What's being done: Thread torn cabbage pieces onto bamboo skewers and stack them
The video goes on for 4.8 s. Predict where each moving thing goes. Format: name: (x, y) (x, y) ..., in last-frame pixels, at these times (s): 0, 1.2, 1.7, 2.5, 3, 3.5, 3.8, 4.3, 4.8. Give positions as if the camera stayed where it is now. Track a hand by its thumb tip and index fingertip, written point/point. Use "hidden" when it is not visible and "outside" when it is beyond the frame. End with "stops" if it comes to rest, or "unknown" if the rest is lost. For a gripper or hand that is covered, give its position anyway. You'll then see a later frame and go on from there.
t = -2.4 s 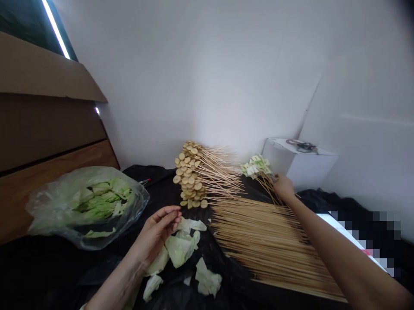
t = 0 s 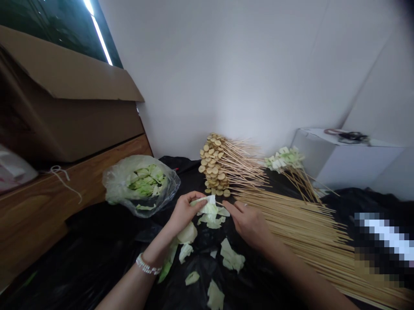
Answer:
bamboo skewer: (222, 204) (229, 212) (225, 211) (222, 218) (223, 208) (225, 207) (224, 208) (227, 204) (233, 199)
large pale cabbage piece: (207, 204) (214, 210) (212, 211) (210, 217) (210, 202) (199, 196) (202, 198) (216, 198) (221, 194)
left hand: (208, 201)/(206, 200) (219, 212)/(217, 208) (212, 203)/(208, 202) (214, 203)/(216, 198) (215, 208)/(215, 200) (205, 195)/(205, 193) (208, 198)/(209, 196) (217, 207)/(218, 202) (210, 232)/(221, 226)
right hand: (231, 212)/(223, 203) (230, 217)/(225, 216) (227, 214)/(219, 213) (223, 218)/(217, 219) (227, 212)/(223, 211) (230, 211)/(225, 212) (230, 213)/(224, 214) (234, 208)/(228, 210) (237, 204)/(232, 202)

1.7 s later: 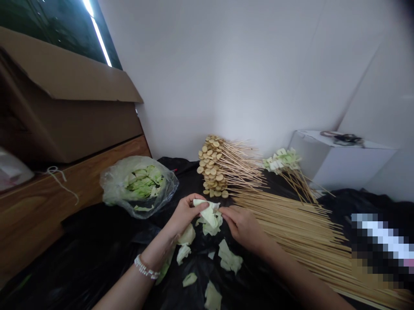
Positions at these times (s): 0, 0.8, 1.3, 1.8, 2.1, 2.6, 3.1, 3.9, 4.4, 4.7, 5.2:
bamboo skewer: (223, 212) (219, 218) (221, 209) (223, 207) (222, 209) (225, 205) (231, 199) (228, 202) (223, 211) (224, 210) (225, 207)
large pale cabbage piece: (210, 212) (208, 218) (207, 203) (197, 196) (200, 199) (214, 199) (219, 195) (216, 197) (207, 204) stops
torn pale green cabbage piece: hidden hidden hidden hidden hidden hidden (205, 209) (194, 192) (192, 197) (193, 197) (193, 191)
left hand: (210, 204)/(206, 203) (212, 204)/(214, 199) (213, 208)/(213, 201) (203, 196)/(203, 194) (205, 199)/(207, 197) (215, 208)/(216, 203) (208, 233)/(219, 227) (192, 189)/(191, 187) (191, 188)/(190, 185) (193, 189)/(192, 193) (195, 191)/(190, 195)
right hand: (225, 215)/(217, 214) (221, 219)/(214, 220) (225, 213)/(220, 212) (228, 212)/(222, 213) (228, 214)/(222, 215) (232, 209)/(226, 210) (235, 204)/(230, 203) (232, 206)/(228, 208) (228, 213)/(223, 213) (229, 213)/(223, 212) (231, 212)/(226, 210)

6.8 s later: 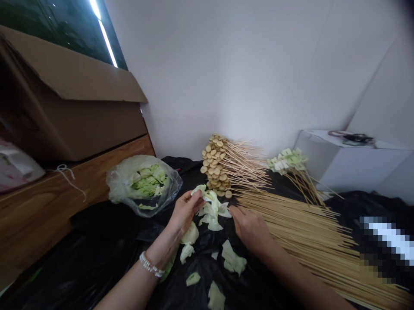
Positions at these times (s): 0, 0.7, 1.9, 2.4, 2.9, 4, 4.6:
bamboo skewer: (229, 209) (227, 211) (227, 211) (227, 207) (235, 198) (303, 175) hidden
large pale cabbage piece: (214, 203) (210, 206) (212, 208) (215, 205) (204, 193) (288, 161) hidden
torn pale green cabbage piece: (199, 191) (197, 199) (201, 197) (205, 194) (191, 189) (278, 162) hidden
left hand: (202, 192)/(199, 194) (194, 187)/(195, 189) (198, 193)/(201, 189) (206, 193)/(209, 191) (196, 188)/(192, 186) (201, 194)/(200, 191) (205, 194)/(204, 194)
right hand: (234, 213)/(231, 216) (230, 215)/(225, 215) (230, 214)/(225, 215) (231, 212)/(226, 214) (250, 202)/(245, 204) (312, 181)/(311, 179) (253, 207)/(252, 212)

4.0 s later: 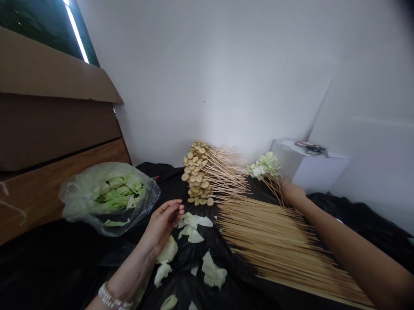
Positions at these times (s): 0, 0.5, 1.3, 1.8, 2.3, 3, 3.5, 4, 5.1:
right hand: (284, 186)/(283, 184) (233, 215)/(233, 220) (273, 198)/(276, 201) (274, 193)/(273, 197) (278, 186)/(275, 187) (279, 196)/(275, 196) (279, 197)/(276, 197) (277, 199)/(274, 199) (282, 196)/(279, 195)

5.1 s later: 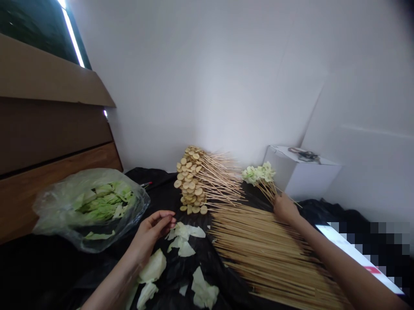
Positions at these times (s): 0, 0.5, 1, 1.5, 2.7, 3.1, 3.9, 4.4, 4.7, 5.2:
left hand: (175, 215)/(174, 215) (175, 215)/(173, 215) (175, 216)/(174, 216) (173, 215)/(172, 215) (175, 217)/(174, 216) (175, 217)/(175, 217) (171, 240)/(184, 219) (176, 234)/(181, 232) (176, 222)/(178, 224) (177, 221)/(175, 228)
right hand: (277, 204)/(274, 203) (276, 193)/(276, 191) (269, 195)/(271, 186) (268, 194)/(266, 189) (236, 222)/(236, 227) (236, 223)/(229, 219) (219, 245)/(204, 235) (219, 245)/(204, 234) (218, 245)/(203, 234) (215, 247)/(203, 235)

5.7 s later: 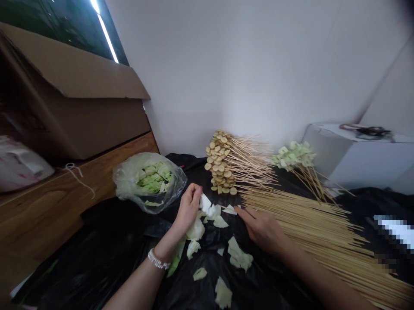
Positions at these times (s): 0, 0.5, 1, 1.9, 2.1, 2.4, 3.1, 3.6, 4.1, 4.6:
small white cabbage piece: (206, 203) (216, 193) (218, 197) (218, 201) (220, 199) (219, 199) (227, 206) (220, 199) (229, 195) (229, 197)
left hand: (202, 188)/(202, 195) (211, 195)/(208, 193) (209, 190)/(211, 192) (218, 198)/(215, 191) (220, 201)/(216, 190) (219, 201)/(217, 193) (224, 208)/(228, 201) (216, 201)/(215, 200) (212, 195)/(211, 194) (204, 212)/(207, 213)
right hand: (246, 219)/(234, 209) (246, 219)/(234, 209) (247, 215)/(238, 207) (245, 217)/(235, 207) (245, 216)/(236, 207) (246, 216)/(236, 206) (246, 219)/(237, 207) (247, 217)/(237, 205) (251, 214)/(240, 203) (251, 214)/(240, 204)

